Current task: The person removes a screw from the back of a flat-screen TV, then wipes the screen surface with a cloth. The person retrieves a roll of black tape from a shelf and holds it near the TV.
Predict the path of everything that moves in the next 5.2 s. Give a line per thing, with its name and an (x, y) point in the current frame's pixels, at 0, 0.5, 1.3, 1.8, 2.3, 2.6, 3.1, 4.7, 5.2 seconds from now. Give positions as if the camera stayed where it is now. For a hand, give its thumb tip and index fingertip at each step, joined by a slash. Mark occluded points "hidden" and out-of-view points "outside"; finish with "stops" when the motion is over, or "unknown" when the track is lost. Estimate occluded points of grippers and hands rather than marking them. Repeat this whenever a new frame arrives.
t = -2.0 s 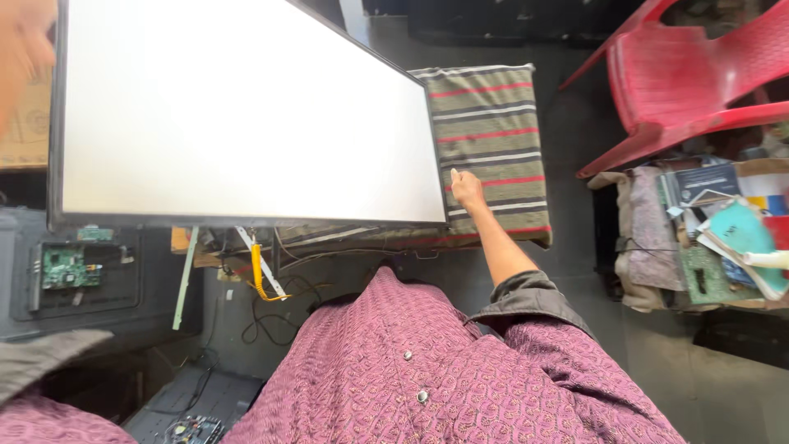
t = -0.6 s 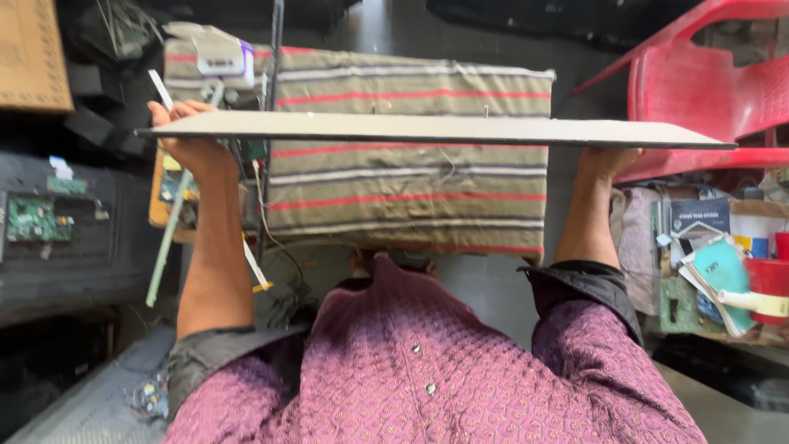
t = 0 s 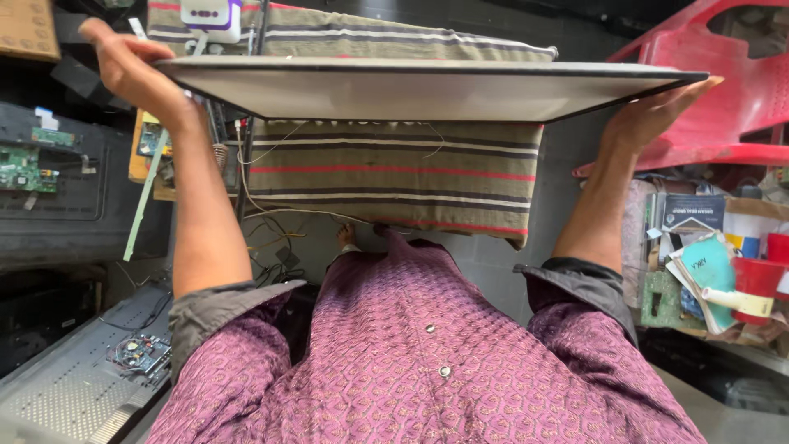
flat-screen TV panel with black frame: (419, 89) (413, 99) (434, 112) (428, 85) (404, 62) (430, 55) (416, 124) (406, 137) (406, 137)
small red-handled screwdriver: hidden hidden hidden hidden hidden hidden (182, 104) (150, 126) hidden
left hand: (92, 46)/(149, 63) (382, 67)/(372, 59) (385, 78)/(387, 73) (143, 10)/outside (165, 39)/(175, 31) (195, 15)/(219, 32) (251, 77)/(262, 91) (161, 139)/(151, 133) unknown
right hand: (718, 89)/(694, 66) (525, 55)/(530, 52) (516, 62)/(528, 63) (695, 64)/(661, 39) (653, 63)/(641, 48) (651, 51)/(641, 64) (584, 100)/(587, 123) unknown

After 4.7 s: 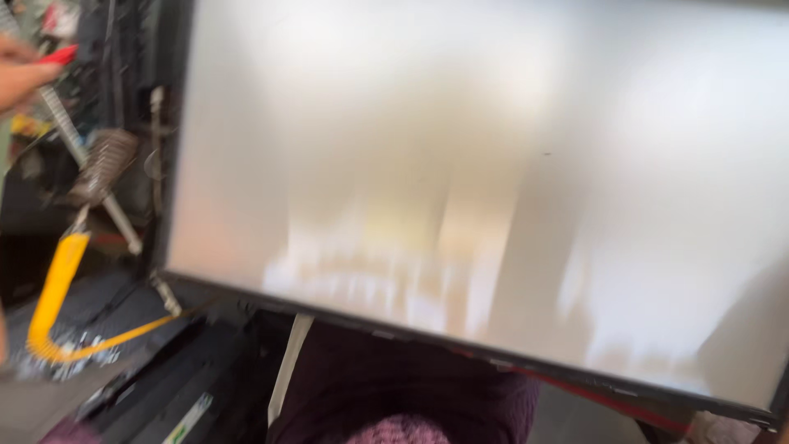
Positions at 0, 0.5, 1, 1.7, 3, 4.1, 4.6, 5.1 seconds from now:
small red-handled screwdriver: (54, 58) hidden hidden outside outside outside outside outside

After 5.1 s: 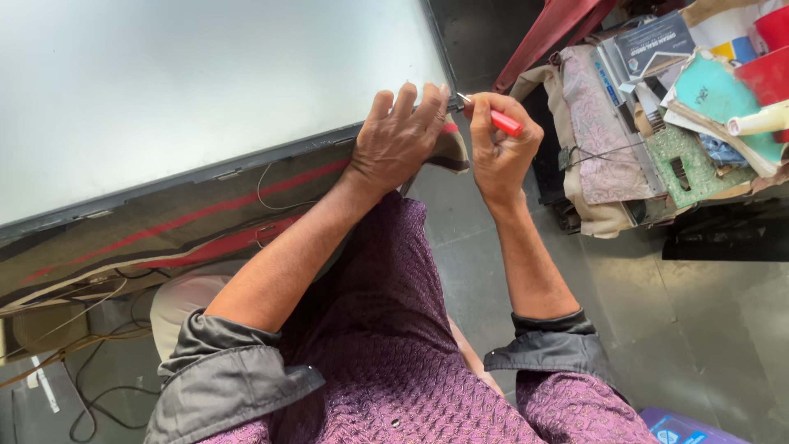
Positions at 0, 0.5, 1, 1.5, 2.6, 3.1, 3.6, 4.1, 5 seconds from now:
small red-handled screwdriver: (497, 117) (491, 99) (479, 55) outside hidden outside outside outside outside
left hand: (435, 117)/(440, 84) (436, 113)/(439, 79) (436, 110)/(439, 77) (443, 110)/(443, 78) (458, 114)/(458, 79) (458, 130)/(458, 100) outside outside outside
right hand: (479, 100)/(472, 101) (472, 84)/(466, 83) (458, 42)/(456, 42) outside outside outside unknown

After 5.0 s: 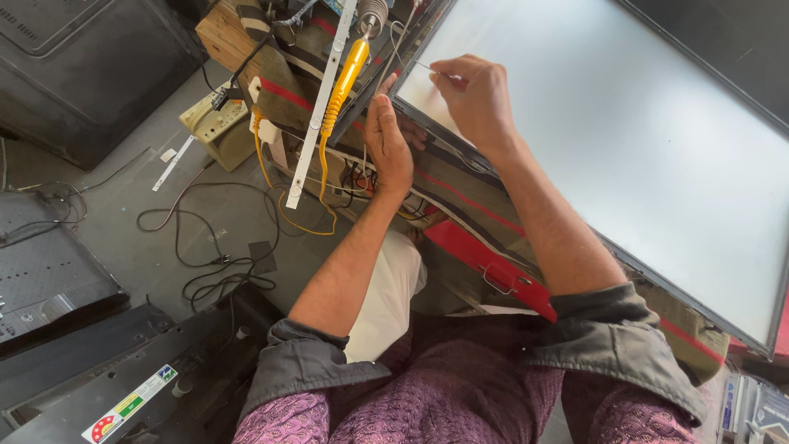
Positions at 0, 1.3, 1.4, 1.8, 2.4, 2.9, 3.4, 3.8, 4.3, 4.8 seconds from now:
small red-handled screwdriver: (449, 76) (441, 85) (442, 79) (464, 43) outside outside (449, 3) hidden hidden hidden
left hand: (380, 100)/(395, 75) (381, 101)/(394, 77) (382, 98)/(395, 75) (394, 99)/(396, 78) (389, 107)/(392, 87) (389, 108)/(392, 89) (383, 111)/(387, 92) (377, 111)/(387, 89) (396, 92)/(401, 71) (388, 107)/(393, 93)
right hand: (435, 74)/(431, 64) (430, 86)/(423, 80) (433, 77)/(427, 71) (457, 40)/(449, 35) outside outside (437, 14)/(440, 8) (434, 38)/(425, 30) outside (447, 97)/(446, 85)

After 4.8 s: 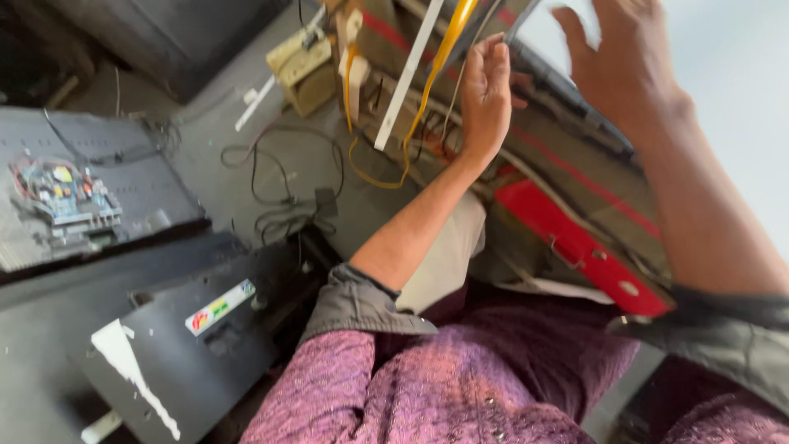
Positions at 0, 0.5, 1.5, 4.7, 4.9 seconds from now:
left hand: (497, 55)/(505, 40) (462, 239)/(450, 253) (765, 269)/outside outside outside
right hand: (581, 43)/(585, 28) (683, 306)/(655, 321) outside outside outside

